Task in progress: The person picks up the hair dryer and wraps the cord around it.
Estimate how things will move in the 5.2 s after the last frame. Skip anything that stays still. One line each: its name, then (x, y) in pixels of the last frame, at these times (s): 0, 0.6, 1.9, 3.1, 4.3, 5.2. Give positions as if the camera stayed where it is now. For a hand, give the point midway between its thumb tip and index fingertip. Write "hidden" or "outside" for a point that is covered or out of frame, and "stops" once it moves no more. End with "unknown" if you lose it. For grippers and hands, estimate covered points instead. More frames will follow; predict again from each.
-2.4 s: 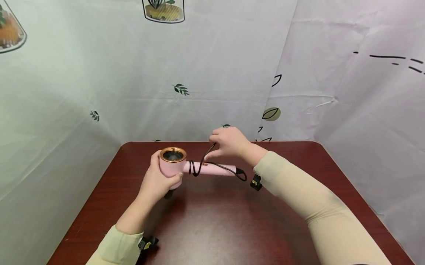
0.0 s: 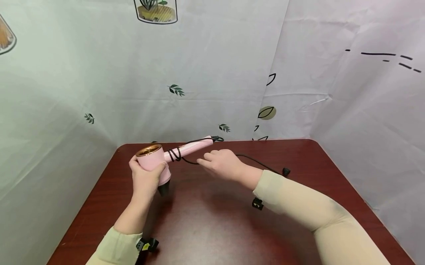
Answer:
pink hair dryer with black cord: (169, 156) (177, 168) (185, 177) (175, 158) (180, 169) (184, 174)
left hand: (147, 160) (155, 167) (162, 173) (153, 161) (157, 168) (161, 169)
right hand: (197, 164) (209, 159) (212, 146) (208, 169) (215, 161) (218, 146)

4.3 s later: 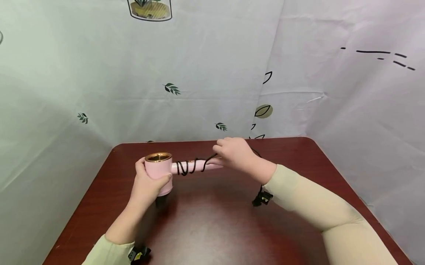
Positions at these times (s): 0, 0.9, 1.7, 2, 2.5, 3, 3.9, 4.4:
pink hair dryer with black cord: (176, 169) (180, 173) (178, 169) (177, 166) (172, 160) (165, 156) (173, 165) (175, 171)
left hand: (153, 168) (157, 169) (155, 167) (153, 166) (149, 162) (142, 159) (149, 165) (152, 168)
right hand: (211, 161) (215, 146) (213, 149) (210, 156) (204, 171) (207, 175) (213, 165) (217, 154)

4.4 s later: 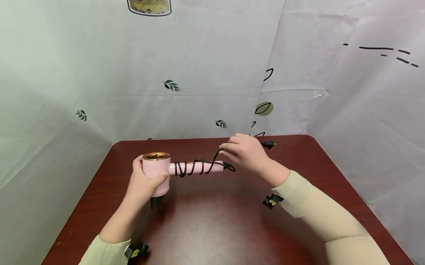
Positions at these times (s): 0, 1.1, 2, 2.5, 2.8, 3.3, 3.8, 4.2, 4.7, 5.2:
pink hair dryer with black cord: (175, 169) (173, 166) (171, 161) (176, 167) (177, 170) (179, 174) (179, 171) (183, 169) (191, 170) (193, 170)
left hand: (151, 166) (150, 164) (147, 163) (153, 166) (154, 169) (155, 171) (156, 169) (161, 168) (170, 168) (173, 168)
right hand: (217, 152) (216, 155) (214, 174) (221, 163) (224, 154) (221, 160) (220, 165) (219, 168) (218, 175) (220, 182)

